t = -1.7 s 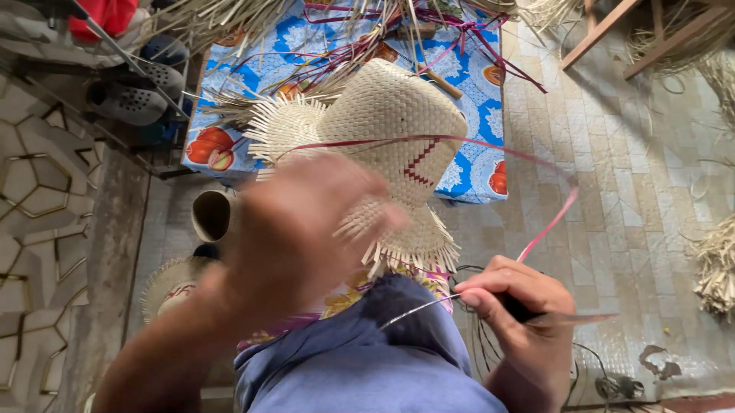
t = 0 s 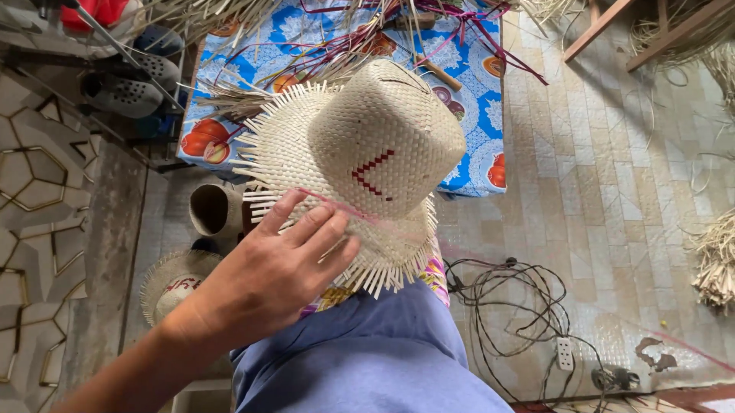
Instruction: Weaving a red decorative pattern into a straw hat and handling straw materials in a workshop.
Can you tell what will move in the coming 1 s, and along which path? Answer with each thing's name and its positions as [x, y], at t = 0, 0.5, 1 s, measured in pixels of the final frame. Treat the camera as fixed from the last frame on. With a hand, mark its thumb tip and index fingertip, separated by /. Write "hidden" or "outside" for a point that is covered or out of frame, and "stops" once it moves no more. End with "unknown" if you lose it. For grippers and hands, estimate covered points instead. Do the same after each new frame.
left hand: [318, 283]/[348, 244] [306, 256]/[324, 239] [427, 274]/[426, 241]

